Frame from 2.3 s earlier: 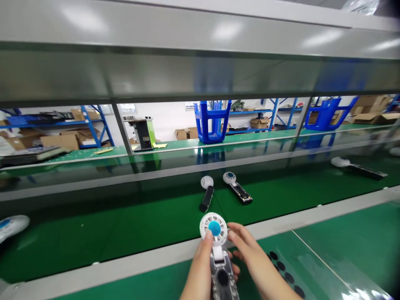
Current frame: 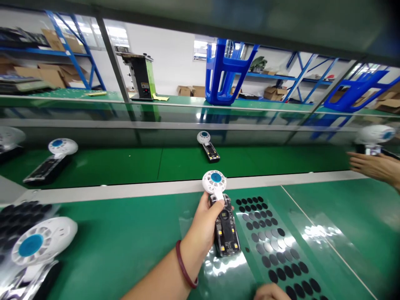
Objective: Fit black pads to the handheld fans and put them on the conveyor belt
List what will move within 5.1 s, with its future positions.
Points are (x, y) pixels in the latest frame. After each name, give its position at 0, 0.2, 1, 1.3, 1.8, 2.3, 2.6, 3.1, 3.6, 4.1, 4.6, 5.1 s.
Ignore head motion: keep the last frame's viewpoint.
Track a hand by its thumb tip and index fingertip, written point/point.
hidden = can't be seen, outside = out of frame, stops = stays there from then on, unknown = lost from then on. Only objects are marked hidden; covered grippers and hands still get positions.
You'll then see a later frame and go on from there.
white and black handheld fan: (221, 212) (222, 214) (222, 215) (222, 215) (222, 215) (222, 216) (222, 216) (222, 215) (221, 184) (213, 145) (225, 144) (225, 144)
white and black handheld fan: (51, 162) (51, 162) (51, 162) (51, 162) (51, 162) (51, 162) (51, 162) (51, 162) (51, 162) (141, 158) (198, 183) (216, 204)
left hand: (224, 200)/(220, 190) (223, 198)/(221, 191) (220, 195)/(219, 186) (220, 195)/(221, 186) (220, 195)/(220, 186) (219, 197)/(214, 185) (219, 196)/(216, 185) (217, 195)/(214, 186) (210, 191)/(211, 184) (148, 158)/(146, 159) (206, 177)/(204, 181) (228, 199)/(216, 194)

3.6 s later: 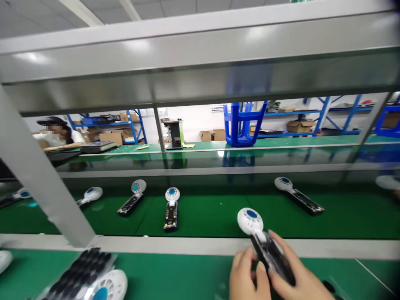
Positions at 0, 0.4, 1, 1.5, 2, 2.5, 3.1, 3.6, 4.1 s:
white and black handheld fan: (266, 247) (246, 192) (262, 203) stops
white and black handheld fan: (171, 208) (180, 207) (245, 247) (269, 275) (272, 276) (275, 272) (275, 274) (276, 275) (272, 273)
round black pad: hidden hidden hidden hidden outside (279, 285) (279, 288) (278, 287) hidden
left hand: (254, 255)/(252, 245) (183, 205)/(180, 205) (247, 236)/(244, 240) (280, 272)/(262, 260) (254, 258)/(262, 260) (258, 262)/(261, 261) (257, 262)/(263, 262) (257, 262)/(261, 263) (254, 261)/(256, 260)
right hand: (267, 254)/(266, 227) (244, 197)/(247, 192) (342, 219)/(316, 231) outside outside (284, 280)/(288, 288) (283, 283)/(288, 291) (283, 281)/(286, 290) (274, 279)/(272, 250)

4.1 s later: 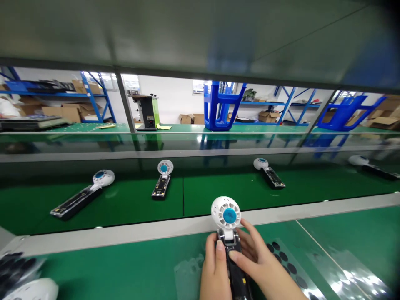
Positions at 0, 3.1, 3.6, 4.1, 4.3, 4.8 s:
white and black handheld fan: (231, 248) (264, 184) stops
white and black handheld fan: (162, 179) (227, 292) (230, 290) (229, 283) (229, 281) (232, 276)

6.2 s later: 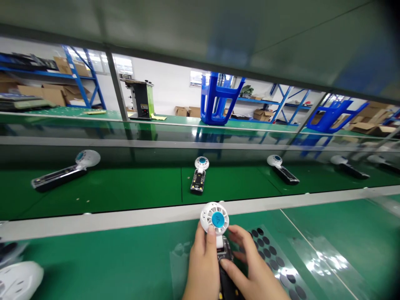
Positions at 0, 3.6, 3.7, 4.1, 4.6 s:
white and black handheld fan: (221, 253) (218, 171) stops
white and black handheld fan: (199, 174) (219, 272) stops
round black pad: hidden hidden outside (223, 277) (223, 278)
left hand: (210, 225)/(210, 218) (211, 228)/(218, 234) (210, 229)/(216, 231) (209, 231)/(214, 224) (212, 231)/(216, 228)

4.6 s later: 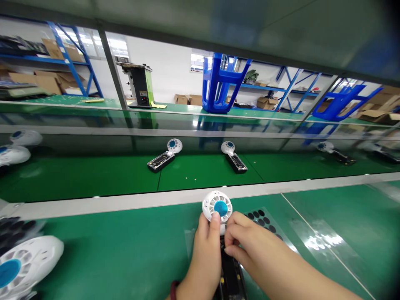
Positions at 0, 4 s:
white and black handheld fan: (224, 244) (197, 156)
white and black handheld fan: (165, 155) (224, 214)
left hand: (215, 212)/(218, 209) (215, 209)/(222, 219)

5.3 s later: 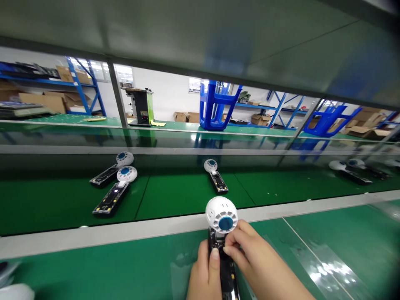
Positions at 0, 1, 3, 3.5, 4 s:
white and black handheld fan: (223, 248) (223, 248) (224, 247) (227, 228) (227, 180)
right hand: (232, 244)/(232, 255) (232, 244)/(232, 255) (226, 250)/(227, 228) (226, 213)/(221, 205) (227, 175)/(230, 174)

